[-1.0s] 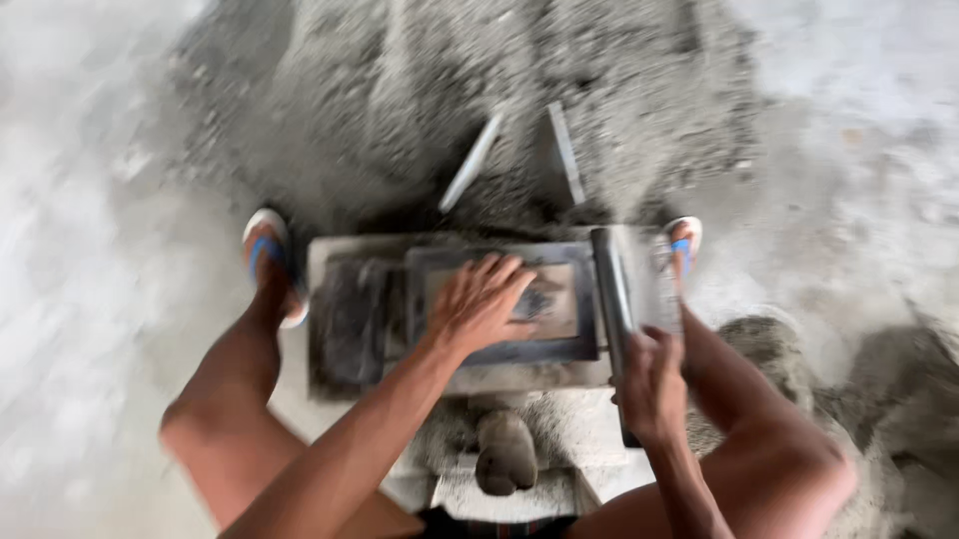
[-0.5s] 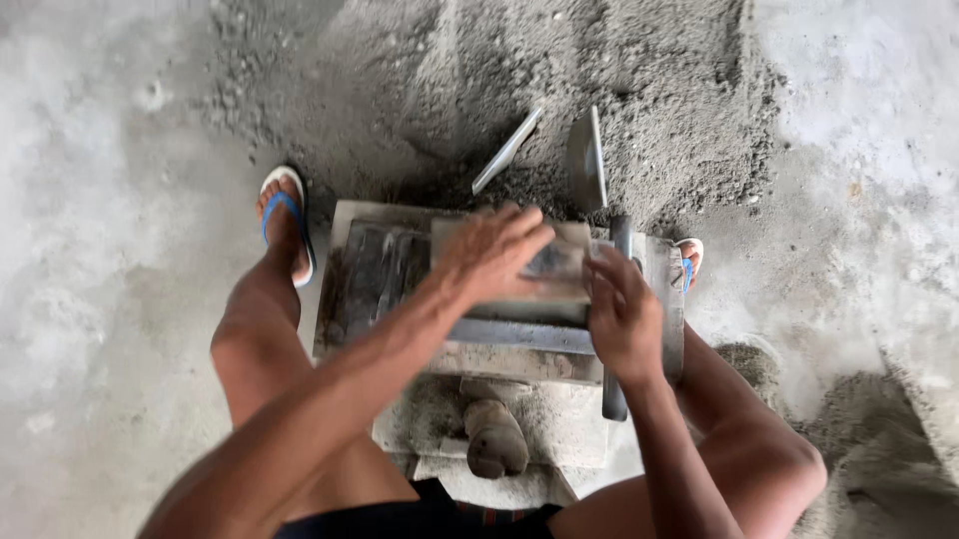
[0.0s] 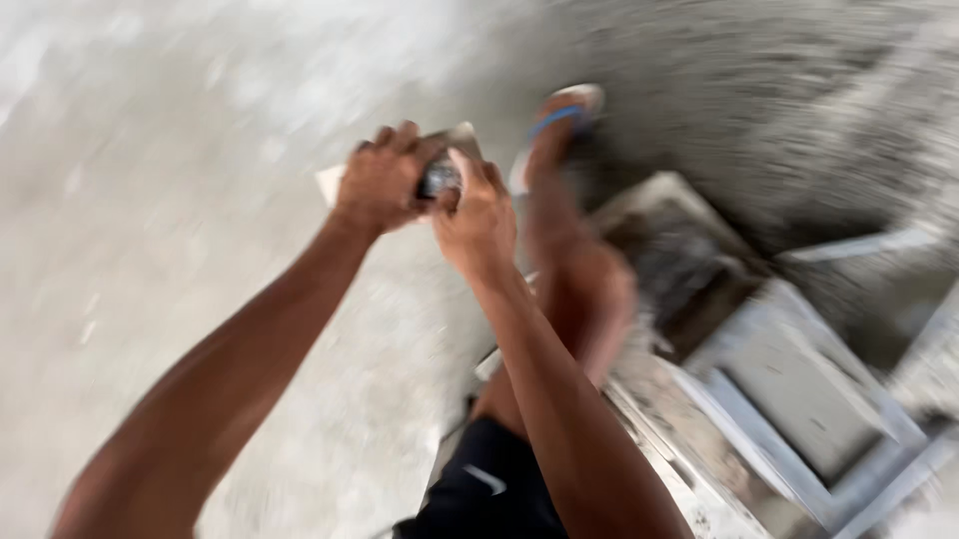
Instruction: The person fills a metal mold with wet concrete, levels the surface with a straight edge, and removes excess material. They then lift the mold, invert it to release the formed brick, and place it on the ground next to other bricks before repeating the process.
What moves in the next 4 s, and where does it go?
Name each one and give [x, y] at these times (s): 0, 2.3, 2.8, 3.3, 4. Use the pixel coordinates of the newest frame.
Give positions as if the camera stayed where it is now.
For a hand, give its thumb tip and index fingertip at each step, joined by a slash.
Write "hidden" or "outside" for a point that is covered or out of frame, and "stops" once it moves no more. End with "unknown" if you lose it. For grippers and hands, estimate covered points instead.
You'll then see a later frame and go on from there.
left hand: [442, 227]/[454, 158] outside outside outside [868, 412]/[890, 377]
right hand: [466, 210]/[463, 166] outside outside outside outside

